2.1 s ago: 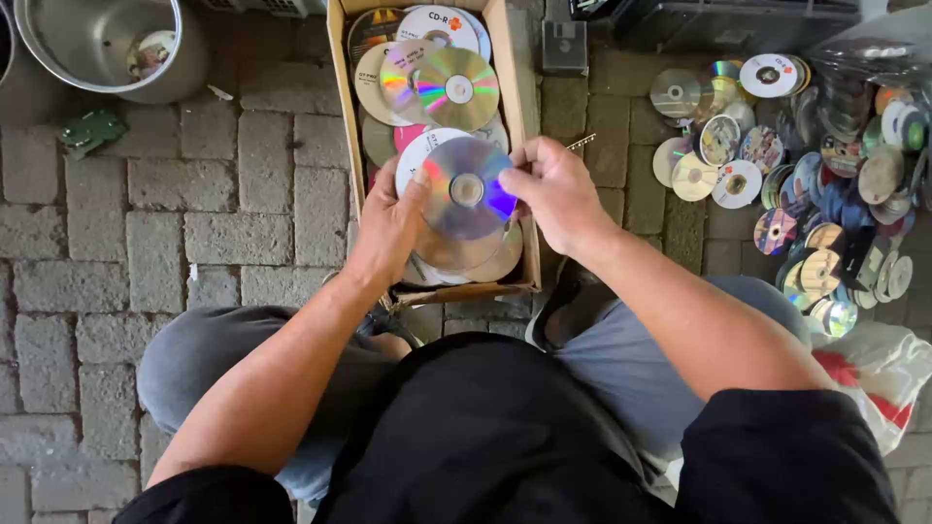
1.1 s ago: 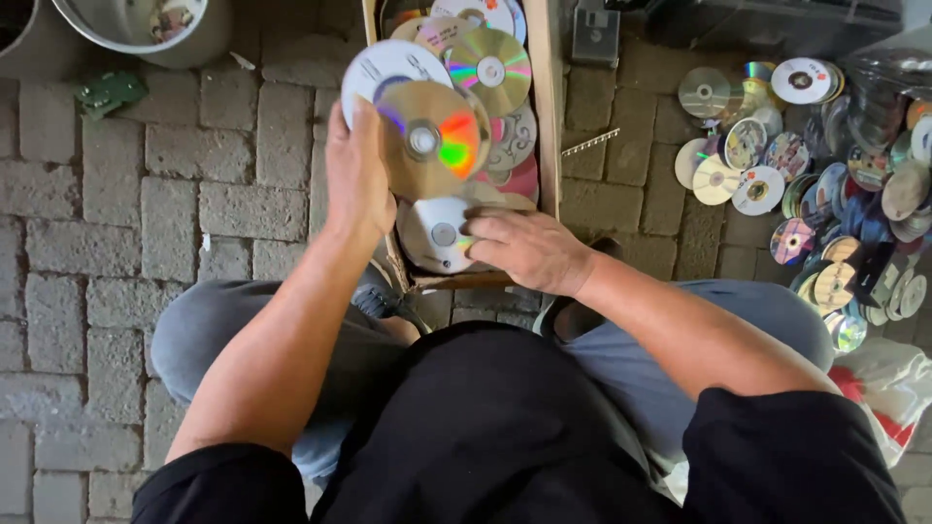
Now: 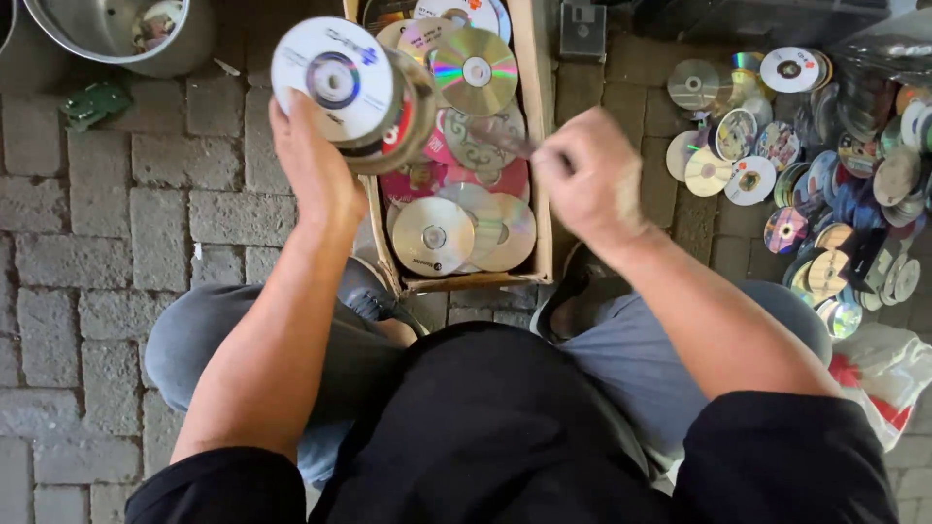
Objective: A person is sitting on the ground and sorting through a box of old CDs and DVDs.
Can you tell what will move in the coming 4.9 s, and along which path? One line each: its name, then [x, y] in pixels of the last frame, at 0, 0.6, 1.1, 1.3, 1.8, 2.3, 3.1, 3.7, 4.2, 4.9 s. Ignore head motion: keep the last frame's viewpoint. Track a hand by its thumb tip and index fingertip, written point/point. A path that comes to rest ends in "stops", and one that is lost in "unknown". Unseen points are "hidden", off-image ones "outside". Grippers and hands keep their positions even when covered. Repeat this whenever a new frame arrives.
stack of discs: [364, 109] [361, 111] [332, 100] [331, 100] [325, 101] [328, 101] [352, 115] [428, 193] [452, 198] [321, 115]
bronze disc with dark picture label: [498, 140] [484, 178] [483, 179] [482, 179] [481, 190] [477, 173] [470, 187] hidden hidden [467, 206]
white CD-RW disc: [332, 79] [328, 81] [291, 73] [288, 72] [283, 72] [285, 71] [317, 86] [421, 152] [477, 130] [445, 172]
gray disc with black and cream label: hidden hidden hidden hidden hidden hidden hidden hidden [430, 156] [248, 68]
dark Motherboard disc: [390, 131] [384, 136] [356, 127] [355, 124] [355, 124] [355, 124] [373, 148] [434, 221] [458, 218] [329, 129]
left hand: [298, 95]/[299, 75] [284, 97]/[268, 93] [248, 89]/[238, 81] [245, 89]/[240, 73] [238, 91]/[232, 78] [240, 86]/[247, 59] [272, 95]/[271, 75] [396, 147]/[395, 136] [444, 186]/[424, 135] [291, 112]/[257, 80]
right hand: [549, 140]/[551, 158] [509, 192]/[503, 167] [486, 230]/[479, 124] [486, 232]/[476, 125] [504, 243]/[466, 136] [483, 233]/[463, 131] [488, 240]/[451, 139] [474, 159]/[477, 109] [514, 121]/[521, 114] [474, 149]/[474, 143]

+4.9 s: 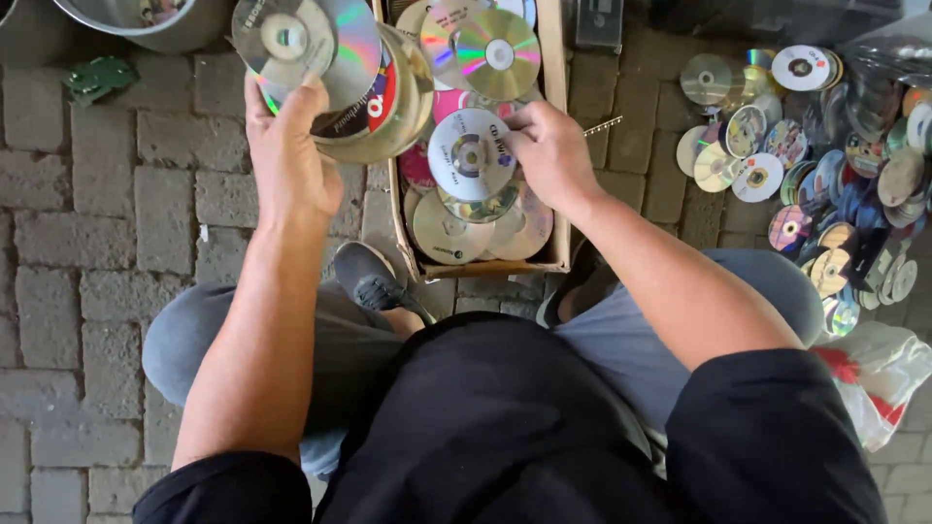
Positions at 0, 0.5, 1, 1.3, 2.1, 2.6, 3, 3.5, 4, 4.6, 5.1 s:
stack of discs: [354, 90] [361, 97] [362, 102] [404, 136] [451, 232] [371, 158] [375, 134] [407, 145] [501, 226] stops
white CD-RW disc: [472, 154] [440, 186] [436, 202] [471, 193] stops
gray disc with black and cream label: [284, 38] [298, 43] [307, 47] [366, 73] [517, 143] [523, 235] stops
disc with blue and yellow cartoon label: [344, 55] [354, 58] [360, 61] [406, 84] [556, 198] [573, 182] [586, 156] [546, 179] stops
dark Motherboard disc: [361, 105] [370, 111] [374, 118] [417, 152] [445, 221] [348, 150] [350, 126] [385, 129] [497, 200] [523, 176] [527, 175]
left hand: [325, 86]/[291, 52] [330, 94]/[305, 63] [335, 92]/[312, 67] [396, 122]/[370, 81] [440, 213]/[418, 182] [341, 155]/[333, 144] [340, 134]/[351, 124] [376, 150]/[359, 119] [484, 189]/[476, 159] [494, 216]/[473, 154] [510, 220]/[483, 158]
right hand: [501, 133]/[501, 126] [476, 158]/[478, 149] [454, 256]/[411, 171] [513, 126]/[506, 93] [565, 154]/[574, 142] [575, 150]/[570, 137] [565, 156]/[567, 154] [557, 188]/[547, 190] [535, 187]/[541, 162] [530, 205]/[553, 120] [512, 235]/[553, 104]

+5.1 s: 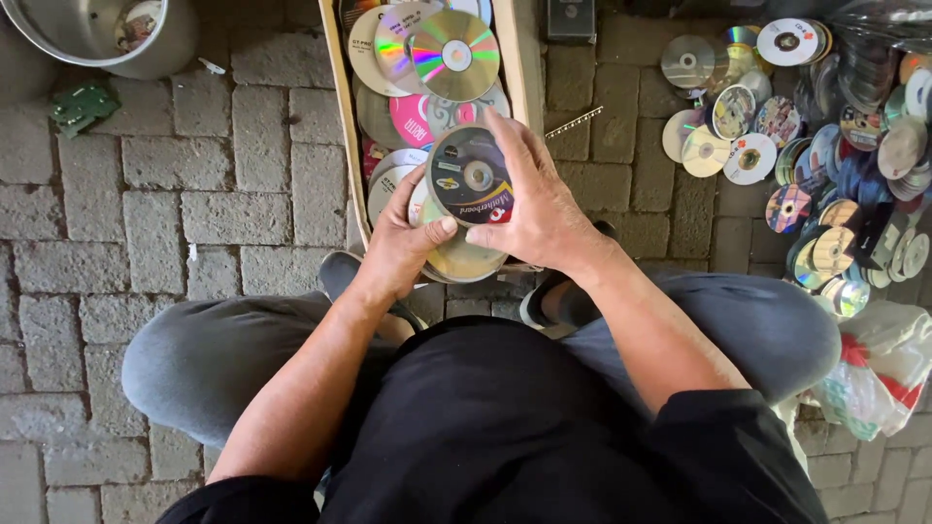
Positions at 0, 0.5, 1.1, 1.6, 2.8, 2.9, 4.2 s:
stack of discs: [460, 226] [453, 223] [442, 223] [436, 220] [396, 211] [405, 212] [314, 169]
dark Motherboard disc: [476, 176] [466, 172] [455, 171] [452, 172] hidden hidden [460, 202]
red Nero disc: hidden hidden hidden [399, 158] [401, 155] [409, 161] [426, 153]
left hand: [465, 222]/[437, 161] [450, 216]/[423, 161] [426, 212]/[401, 163] [419, 213]/[391, 162] [382, 202]/[346, 148] [394, 204]/[361, 149] [285, 171]/[228, 133]
right hand: [465, 237]/[488, 103] [451, 234]/[481, 96] [468, 169]/[483, 102] [471, 156]/[480, 121] [469, 125]/[462, 108] [473, 130]/[460, 110] [462, 148]/[466, 137]

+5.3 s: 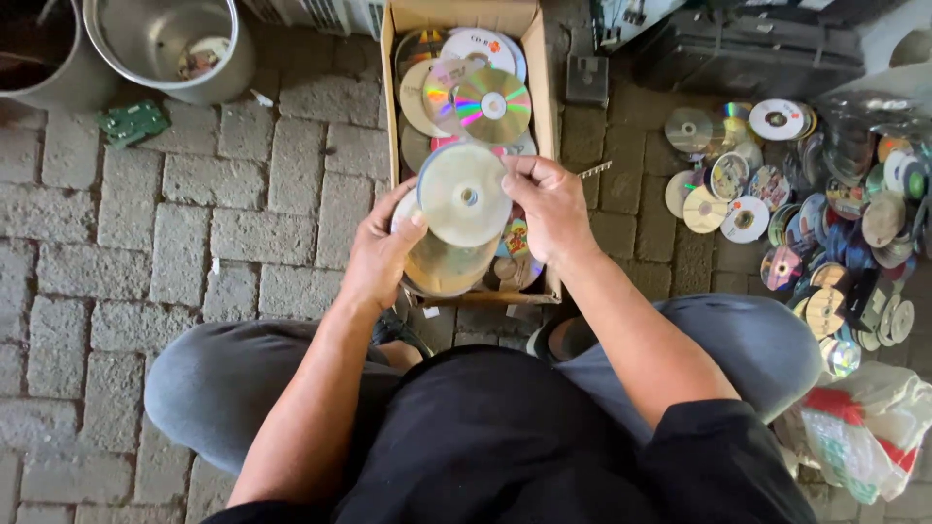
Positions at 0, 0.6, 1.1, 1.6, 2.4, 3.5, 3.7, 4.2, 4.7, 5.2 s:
stack of discs: [449, 240] [443, 244] [402, 218] [413, 223] [427, 236] [400, 211] [427, 221] [433, 228] [395, 210] [436, 233]
cloudy silver disc: [466, 195] [464, 210] [501, 183] [508, 176] [504, 169] stops
blue label disc: hidden [447, 167] [407, 162] [421, 170] [439, 183] [453, 191] [454, 193] [457, 202] [459, 209] hidden
pale greenish silver disc: hidden hidden [414, 232] [421, 236] [430, 250] [391, 182] [428, 192] [485, 152] [458, 158] [430, 145]
gold disc with movie label: hidden hidden hidden hidden hidden [434, 218] [447, 242] [447, 205] [397, 173] [450, 199]
white CD-R with handwriting: hidden hidden hidden hidden hidden hidden hidden [402, 211] [378, 221] [425, 240]
left hand: [424, 218]/[415, 181] [418, 219]/[412, 184] [376, 196]/[356, 162] [386, 200]/[371, 168] [402, 206]/[395, 174] [356, 198]/[340, 164] [388, 204]/[378, 169] [425, 216]/[398, 173] [381, 196]/[344, 158] [415, 208]/[405, 179]
right hand: [501, 176]/[500, 164] [503, 175]/[496, 157] [545, 165]/[539, 143] [543, 160]/[539, 136] [510, 161]/[499, 148] [480, 181]/[479, 157] [467, 186]/[467, 165] [521, 157]/[521, 148] [481, 176]/[479, 158] [475, 183]/[478, 168]

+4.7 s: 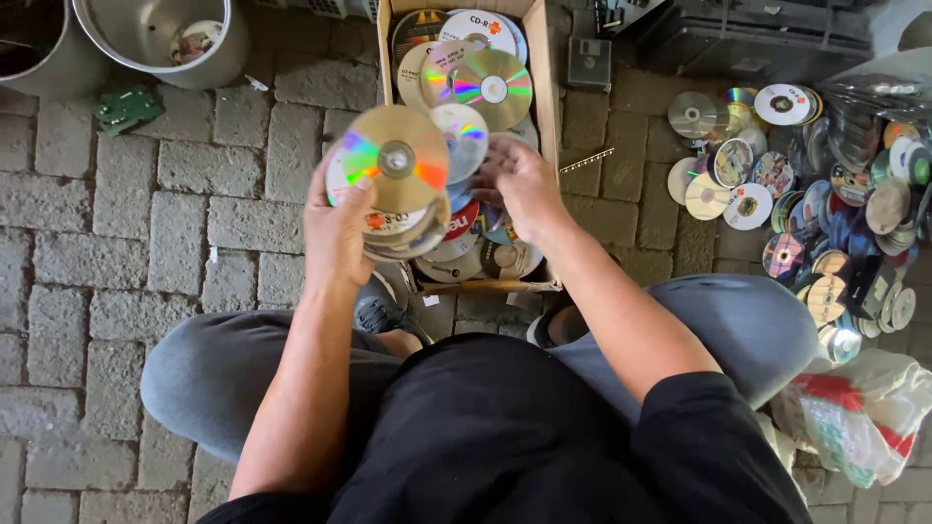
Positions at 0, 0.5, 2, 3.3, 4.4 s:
stack of discs: [393, 196] [436, 220] [437, 230] stops
pale greenish silver disc: [457, 143] [430, 130] stops
gold disc with movie label: [395, 159] [449, 184] [455, 169] [458, 160] [506, 124]
silver disc with blue anime label: hidden hidden hidden [438, 192] [459, 177]
white CD-R with handwriting: [376, 208] [424, 227] [428, 220] [435, 221] [437, 225]
left hand: [378, 182]/[340, 143] [413, 195]/[403, 165] [435, 199]/[422, 167] [431, 202]/[418, 170] [414, 208]/[411, 173]
right hand: [481, 161]/[478, 142] [475, 168]/[477, 153] [443, 218]/[478, 119] [443, 209]/[486, 113] [549, 123]/[509, 131]

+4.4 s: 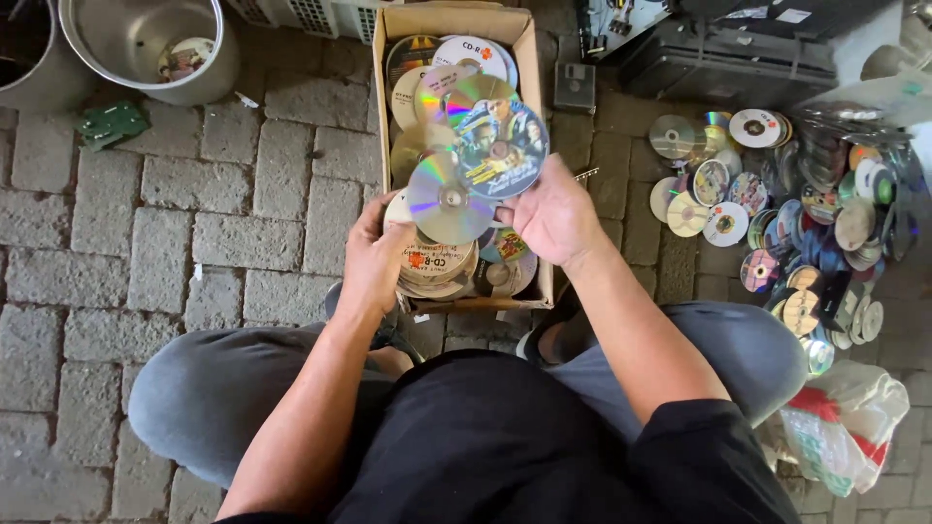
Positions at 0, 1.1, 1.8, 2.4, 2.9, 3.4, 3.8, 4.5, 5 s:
stack of discs: [434, 245] [388, 217] [406, 215] [423, 209] [441, 200] [458, 191] [454, 182] [368, 142] [407, 149]
gold disc with movie label: [499, 148] [506, 178] [480, 190] stops
silver disc with blue anime label: [453, 198] [392, 166] [471, 92] [430, 73] [407, 63] stops
white CD-R with handwriting: [430, 245] [382, 224] [395, 191] [415, 188] [438, 180] [468, 147] [477, 148] [473, 75] [472, 68]
gold disc with blue lettering: hidden hidden hidden hidden hidden hidden [440, 170] [377, 126] [438, 142]
left hand: [407, 227]/[404, 192] [370, 202]/[351, 171] [377, 184]/[366, 160] [381, 184]/[382, 159] [410, 170]/[411, 145] [415, 163]/[456, 148] [424, 185]/[466, 176] [360, 164]/[366, 135] [408, 169]/[422, 150]
right hand: [541, 148]/[502, 155] [526, 190]/[515, 197] [501, 110]/[504, 116] [467, 96]/[438, 79] [467, 96]/[452, 96] [478, 139]/[495, 107] [504, 138]/[518, 136] [488, 100]/[496, 88] [498, 100]/[494, 86]

